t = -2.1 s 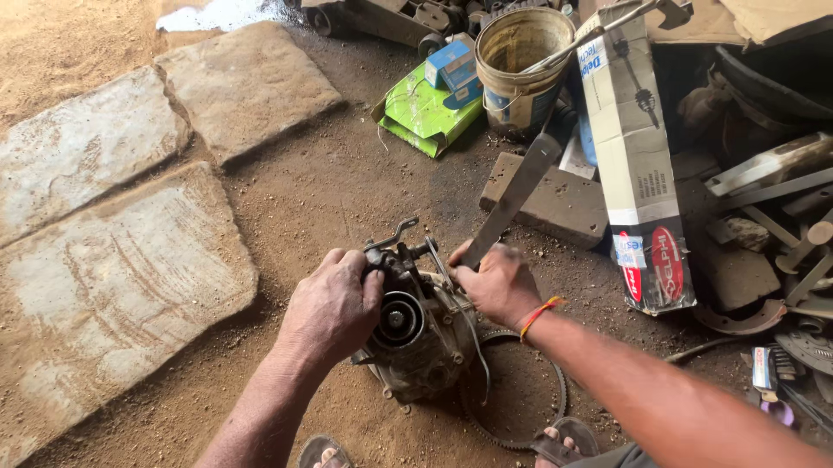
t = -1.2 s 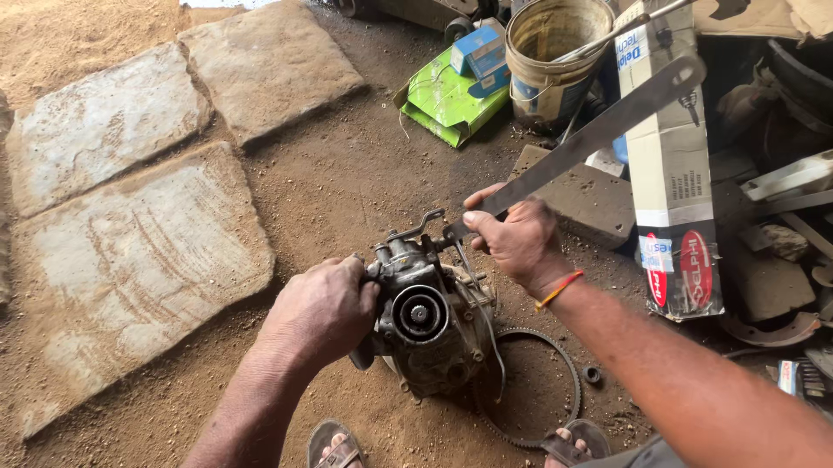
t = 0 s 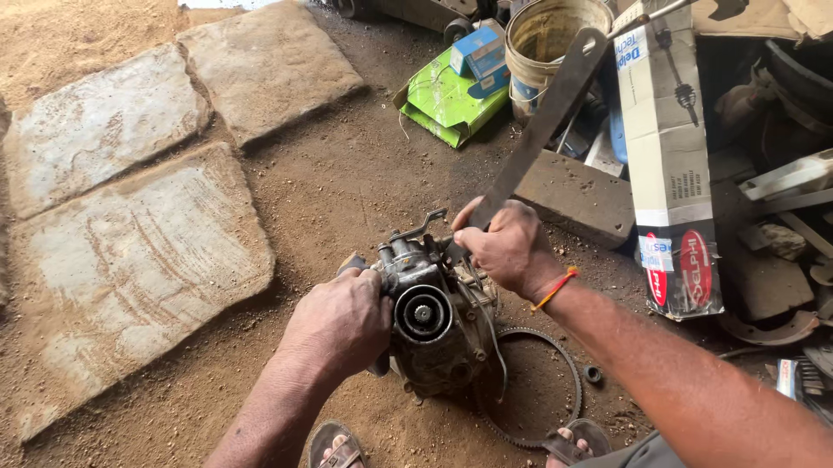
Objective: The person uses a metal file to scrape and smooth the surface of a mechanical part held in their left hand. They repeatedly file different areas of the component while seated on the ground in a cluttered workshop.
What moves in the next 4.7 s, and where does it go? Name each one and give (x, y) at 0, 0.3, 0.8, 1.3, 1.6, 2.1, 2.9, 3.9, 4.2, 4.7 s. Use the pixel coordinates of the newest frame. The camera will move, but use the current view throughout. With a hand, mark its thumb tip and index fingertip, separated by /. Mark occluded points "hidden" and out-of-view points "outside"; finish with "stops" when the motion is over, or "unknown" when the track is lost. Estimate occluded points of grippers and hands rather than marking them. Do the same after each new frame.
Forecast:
long flat metal file blade: (531, 146) (558, 171) (558, 172) (561, 168) (569, 156) (578, 184) (599, 194) (606, 177) (579, 192) (596, 171)
left hand: (382, 293)/(367, 303) (383, 290)/(373, 304) (387, 297)/(372, 299) (387, 294)/(377, 297) (385, 293)/(371, 300) (386, 294)/(374, 296) (381, 296)/(367, 303) (384, 298)/(376, 302) (383, 298)/(378, 290) (383, 292)/(376, 315)
right hand: (460, 233)/(458, 235) (445, 220)/(442, 216) (450, 223)/(444, 219) (447, 228)/(443, 224) (446, 225)/(444, 219) (455, 230)/(453, 223) (447, 223)/(445, 212) (480, 192)/(472, 185) (471, 209)/(466, 199) (477, 203)/(473, 194)

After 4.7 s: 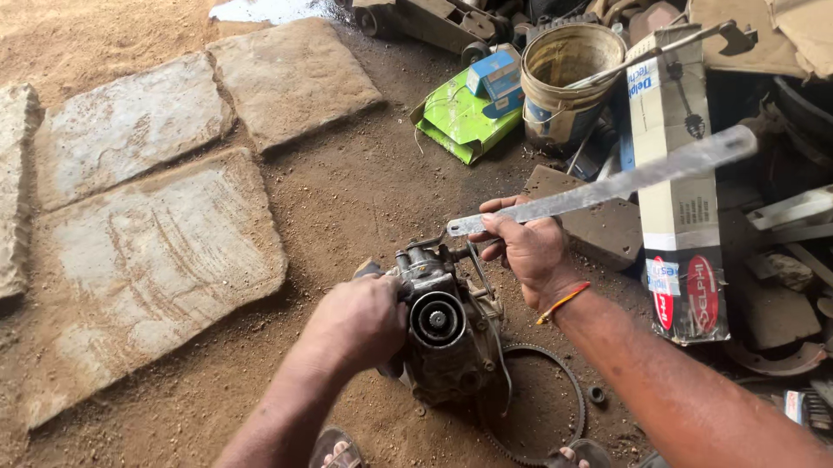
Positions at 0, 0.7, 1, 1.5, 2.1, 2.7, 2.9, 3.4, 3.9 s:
long flat metal file blade: (605, 190) (712, 196) (715, 190) (697, 180) (600, 216) (598, 203) (598, 214) (589, 220) (570, 242)
left hand: (396, 300)/(387, 322) (449, 216)/(430, 238) (436, 242)/(428, 231) (418, 257)/(427, 247) (362, 311)/(362, 318) (394, 338)/(388, 347) (399, 337)/(392, 340) (400, 342)/(393, 349) (404, 342)/(399, 346)
right hand: (489, 217)/(486, 209) (563, 195)/(561, 184) (558, 193)/(555, 181) (544, 199)/(539, 189) (471, 243)/(463, 235) (468, 256)/(456, 251) (465, 259)/(459, 254) (446, 256)/(440, 245) (434, 262)/(428, 251)

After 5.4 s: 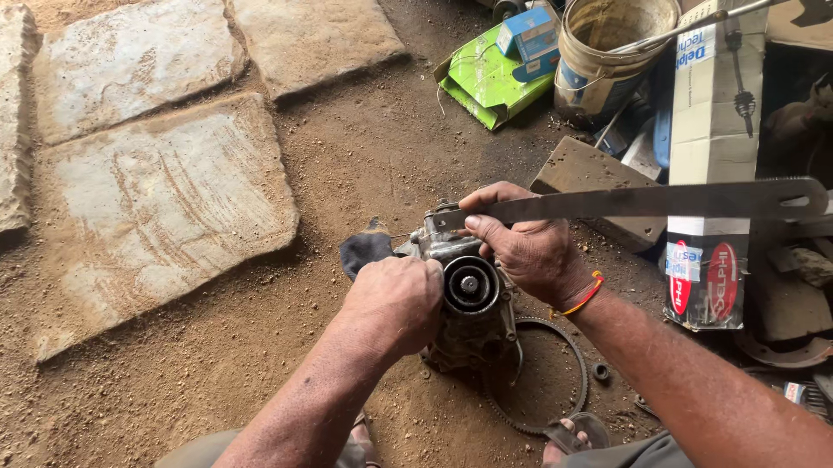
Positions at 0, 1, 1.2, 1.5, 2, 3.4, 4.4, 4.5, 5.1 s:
long flat metal file blade: (631, 202) (667, 175) (677, 174) (674, 175) (659, 185) (777, 162) (542, 189) (521, 175) (667, 207)
greasy metal gearbox housing: (469, 298) (467, 295) (461, 288) (458, 289) (466, 294) (446, 268) (453, 306) (451, 301) (444, 253)
left hand: (425, 297)/(414, 305) (408, 289)/(400, 294) (377, 250)/(368, 259) (403, 244)/(394, 251) (417, 245)/(404, 256) (432, 203)/(421, 205) (462, 298)/(450, 275) (462, 297)/(452, 274) (441, 190)/(444, 164)
right hand: (472, 220)/(463, 211) (527, 183)/(522, 169) (533, 194)/(527, 181) (508, 209)/(500, 201) (503, 217)/(491, 210) (592, 171)/(590, 158) (471, 179)/(456, 166) (462, 198)/(450, 193) (558, 191)/(541, 184)

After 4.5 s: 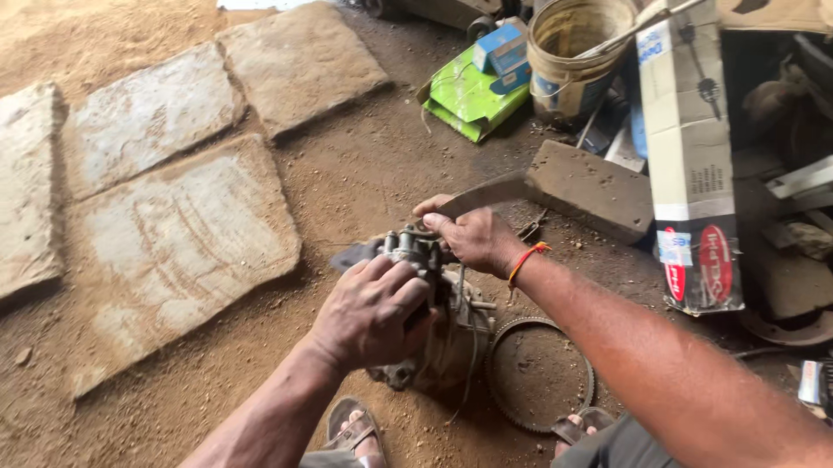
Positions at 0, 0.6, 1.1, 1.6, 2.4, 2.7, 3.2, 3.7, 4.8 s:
long flat metal file blade: (484, 195) (617, 208) (659, 206) (621, 210) (537, 178) (506, 229) (505, 249) (503, 228) (591, 174)
greasy metal gearbox housing: (423, 319) (412, 276) stops
left hand: (433, 314)/(420, 294) (401, 219)/(402, 196) (319, 186)/(326, 193) (338, 219)/(344, 218) (364, 219)/(371, 229) stops
right hand: (433, 222)/(423, 219) (517, 205)/(503, 201) (541, 202)/(517, 203) (502, 223)/(490, 217) (422, 210)/(412, 210) (408, 208)/(401, 201) (412, 214)/(403, 204) (429, 224)/(417, 220) (449, 198)/(438, 197)

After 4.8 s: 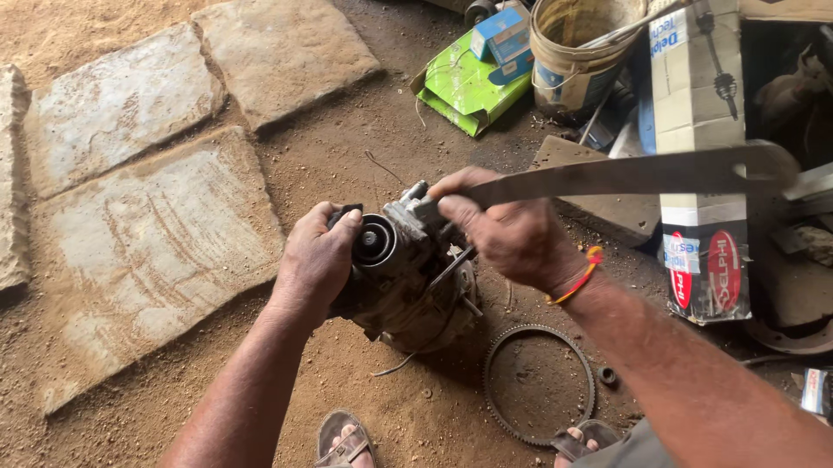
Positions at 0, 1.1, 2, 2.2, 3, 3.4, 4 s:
long flat metal file blade: (612, 175) (471, 328) (481, 348) (528, 312) (532, 309) (500, 319) (530, 303)
right hand: (443, 200)/(430, 199) (428, 269)/(428, 248) (430, 265)/(428, 244) (432, 246)/(433, 229) (434, 244)/(450, 255) (426, 251)/(434, 258) (433, 248)/(444, 257)

